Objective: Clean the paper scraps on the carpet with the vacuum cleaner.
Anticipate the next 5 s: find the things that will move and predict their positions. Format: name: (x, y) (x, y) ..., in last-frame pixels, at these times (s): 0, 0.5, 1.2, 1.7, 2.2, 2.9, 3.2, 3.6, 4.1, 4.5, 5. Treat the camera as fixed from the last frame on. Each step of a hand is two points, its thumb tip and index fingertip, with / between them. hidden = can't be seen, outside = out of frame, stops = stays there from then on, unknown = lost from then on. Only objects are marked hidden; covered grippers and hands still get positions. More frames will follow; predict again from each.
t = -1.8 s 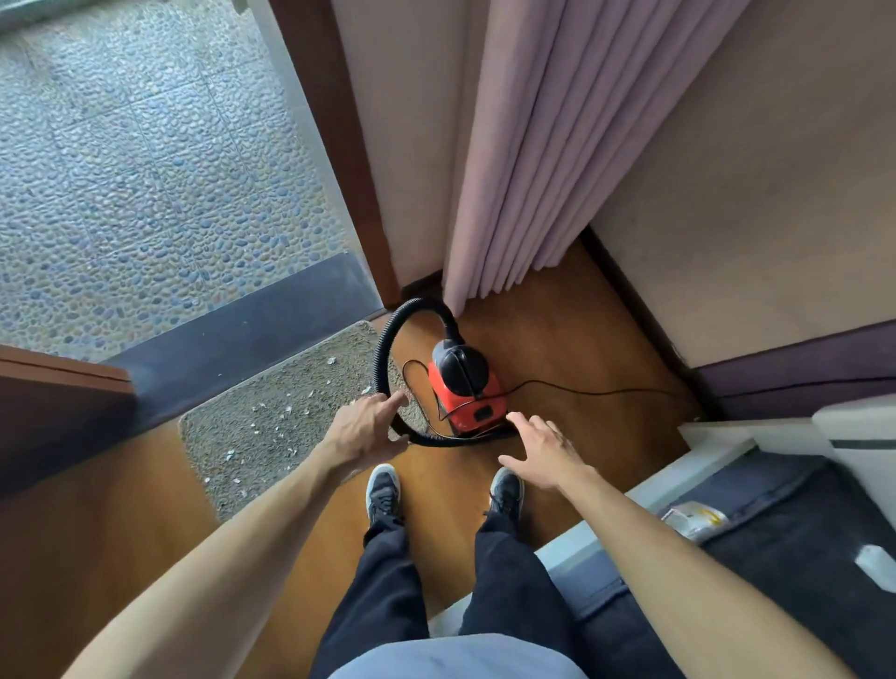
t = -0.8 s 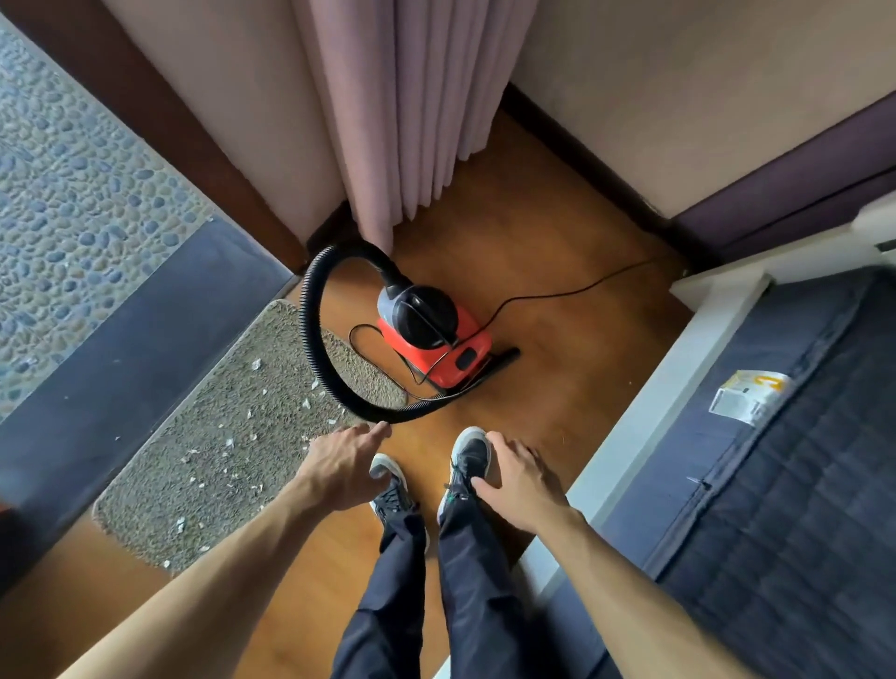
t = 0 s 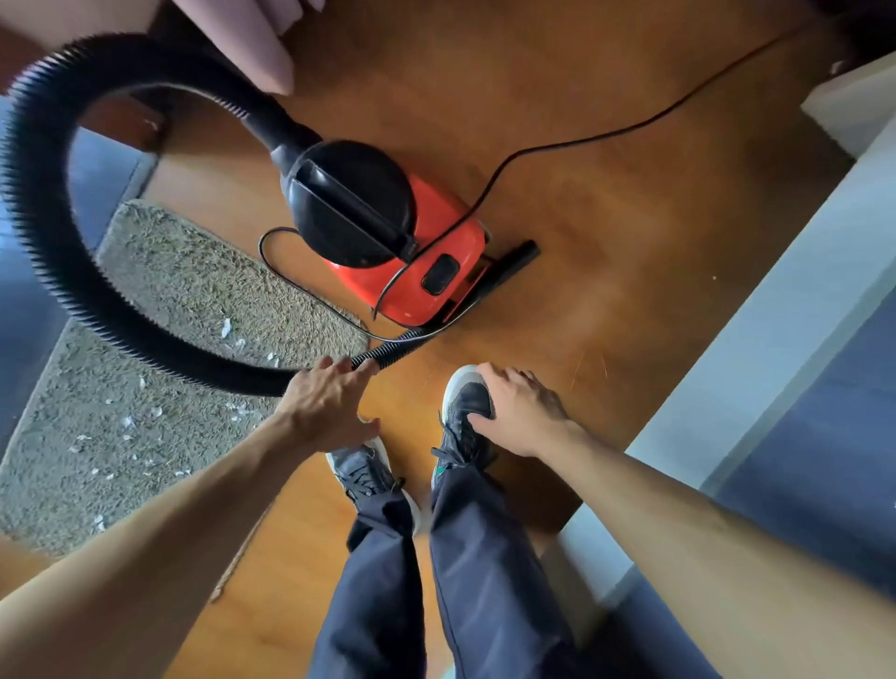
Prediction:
black ribbed vacuum hose: (91, 301) (91, 301) (220, 373) outside hidden outside outside outside outside outside outside
left hand: (386, 414)/(376, 355) (391, 389)/(379, 337) (396, 396)/(399, 364) (431, 463)/(442, 405) (355, 454)/(334, 416) (96, 502)/(86, 532) (132, 484)/(103, 498) (142, 514)/(128, 508) (212, 513)/(170, 508) (248, 502)/(194, 492) (256, 497)/(195, 485)
right hand: (470, 411)/(483, 378) (461, 327)/(490, 314) (488, 318)/(498, 336) (574, 324)/(603, 323) (212, 10)/outside outside outside (83, 470)/(75, 413) (162, 475)/(142, 421) (197, 472)/(184, 424) (207, 466)/(192, 421)

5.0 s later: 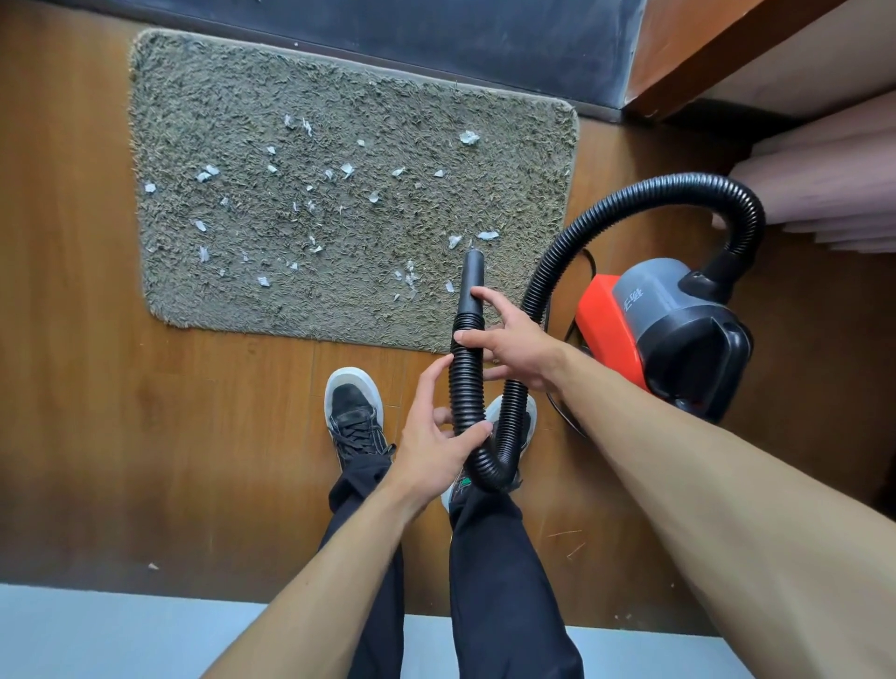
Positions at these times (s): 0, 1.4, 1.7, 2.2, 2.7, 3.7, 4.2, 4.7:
black ribbed vacuum hose: (514, 399) (570, 349) (574, 346) (572, 295) (550, 312) (533, 318) (525, 324) (524, 324)
left hand: (492, 422)/(459, 352) (533, 411)/(503, 351) (537, 415)/(507, 358) (533, 413)/(502, 350) (517, 421)/(482, 357) (493, 411)/(467, 350) (476, 406)/(450, 348) (470, 406)/(446, 348)
right hand: (455, 338)/(466, 290) (664, 380)/(657, 421) (662, 384)/(649, 422) (515, 328)/(530, 299) (479, 346)/(485, 296) (467, 336)/(478, 310) (449, 329)/(467, 305) (441, 329)/(466, 308)

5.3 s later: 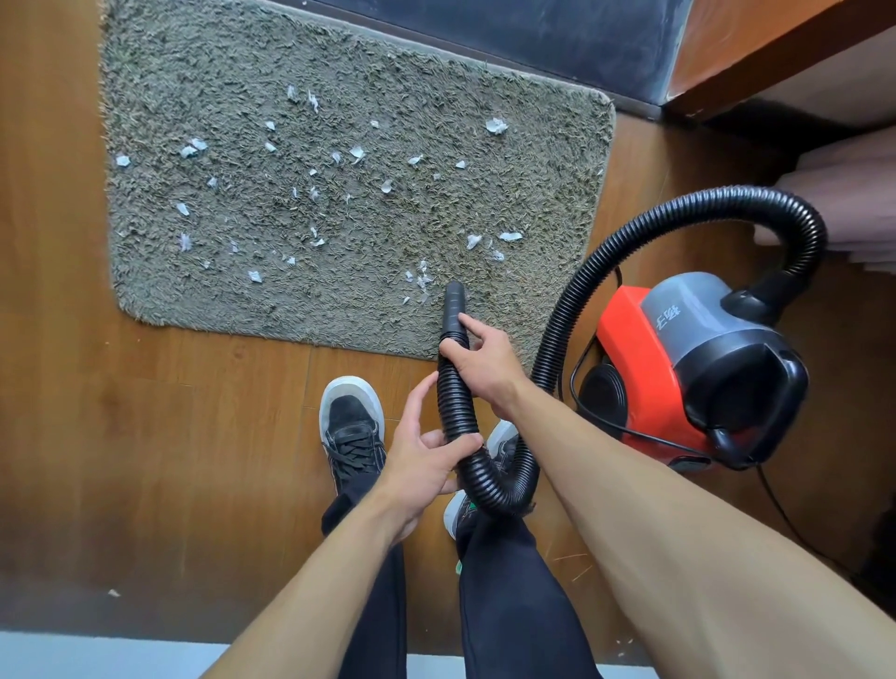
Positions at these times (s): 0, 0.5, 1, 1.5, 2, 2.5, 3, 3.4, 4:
black ribbed vacuum hose: (554, 340) (560, 329) (562, 318) (584, 319) (561, 303) (567, 301) (603, 294) (598, 293) (592, 275)
left hand: (483, 439)/(449, 371) (494, 416)/(460, 347) (492, 390)/(460, 325) (530, 414)/(502, 344) (493, 384)/(469, 314) (500, 373)/(474, 307) (560, 378)/(526, 311) (548, 367)/(511, 302) (527, 340)/(491, 276)
right hand: (433, 343)/(454, 314) (446, 320)/(468, 292) (452, 300)/(466, 283) (498, 316)/(516, 298) (464, 288)/(483, 268) (466, 282)/(481, 266) (512, 286)/(525, 268) (505, 281)/(516, 260) (481, 255)/(491, 248)

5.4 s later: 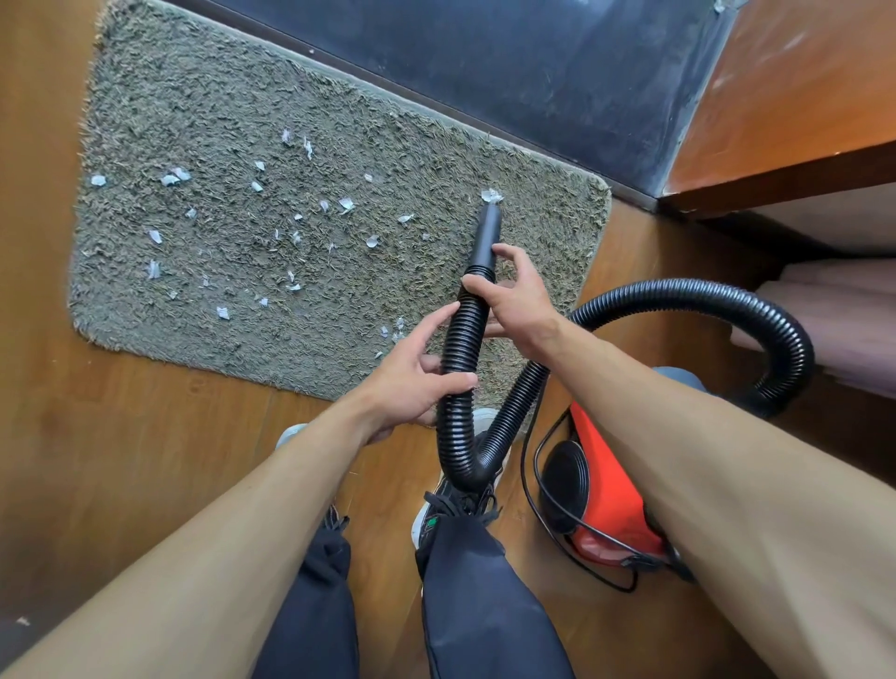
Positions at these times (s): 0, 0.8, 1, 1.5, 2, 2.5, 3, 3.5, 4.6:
black ribbed vacuum hose: (535, 375) (506, 383) (507, 397) (485, 412) (473, 422) (500, 380) (510, 422) (499, 446) (496, 459)
left hand: (475, 379)/(463, 302) (438, 374)/(417, 301) (446, 401)/(420, 325) (419, 412)/(391, 338) (403, 413)/(369, 344) (393, 440)/(356, 371) (425, 506)/(399, 426) (399, 536)/(367, 459) (396, 550)/(361, 475)
right hand: (465, 281)/(487, 250) (416, 278)/(442, 238) (421, 303)/(443, 260) (391, 308)/(413, 266) (366, 315)/(386, 269) (350, 341)/(369, 292) (396, 395)/(420, 352) (354, 428)/(377, 379) (345, 445)/(371, 396)

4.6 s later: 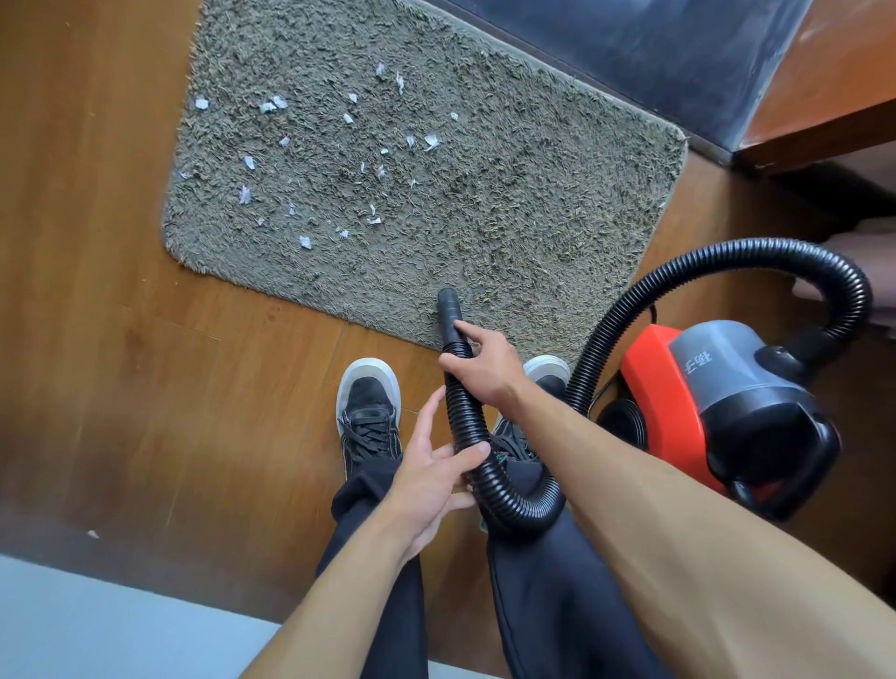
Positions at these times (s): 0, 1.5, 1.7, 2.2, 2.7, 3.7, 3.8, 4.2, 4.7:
black ribbed vacuum hose: (585, 375) (654, 333) (652, 336) (604, 338) (546, 291) (552, 261) (548, 260) (559, 256) (557, 246)
left hand: (491, 450)/(451, 385) (607, 415)/(571, 347) (608, 424)/(581, 354) (527, 393)/(507, 325) (429, 312)/(407, 248) (411, 298)/(388, 231) (402, 292)/(377, 228) (414, 287)/(396, 225) (417, 272)/(398, 206)
right hand: (434, 359)/(452, 323) (561, 321)/(574, 302) (572, 327)/(594, 309) (505, 299)/(523, 296) (406, 220)/(433, 192) (395, 210)/(411, 176) (383, 207)/(399, 171) (399, 202)/(417, 164) (404, 184)/(429, 146)

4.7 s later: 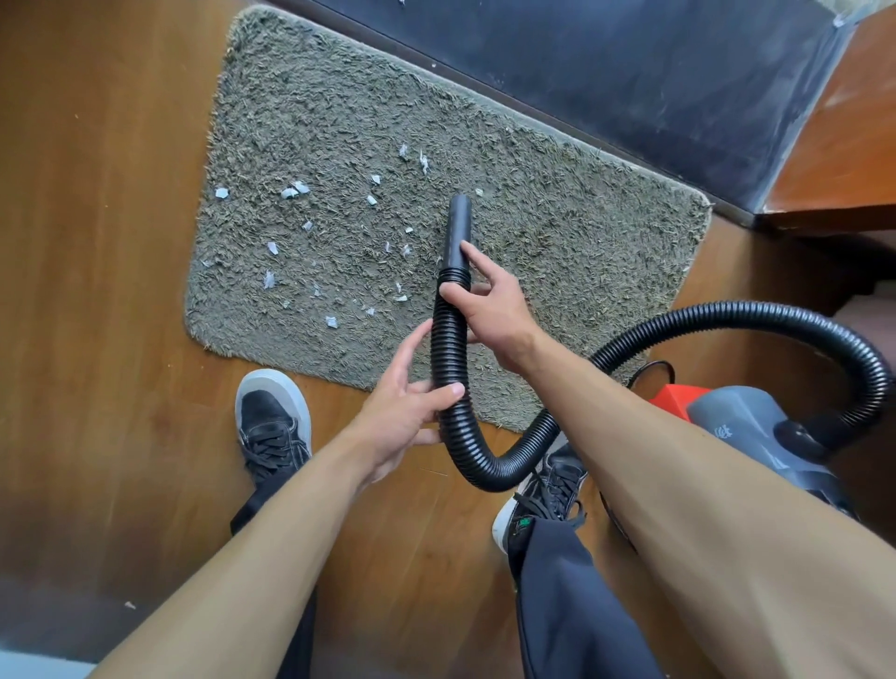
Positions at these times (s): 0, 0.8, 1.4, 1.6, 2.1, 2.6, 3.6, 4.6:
black ribbed vacuum hose: (602, 363) (600, 371) (569, 390) (555, 384) (556, 389) (552, 377) (538, 360) (568, 331)
left hand: (465, 394)/(439, 318) (461, 417)/(439, 339) (424, 451)/(395, 375) (396, 435)/(365, 361) (420, 445)/(395, 370) (407, 416)/(383, 341) (363, 381)/(345, 313) (381, 341)/(363, 275)
right hand: (443, 291)/(463, 243) (440, 312)/(459, 266) (392, 345)/(407, 294) (361, 330)/(376, 280) (393, 337)/(409, 288) (386, 310)/(412, 265) (344, 285)/(375, 241) (347, 240)/(385, 201)

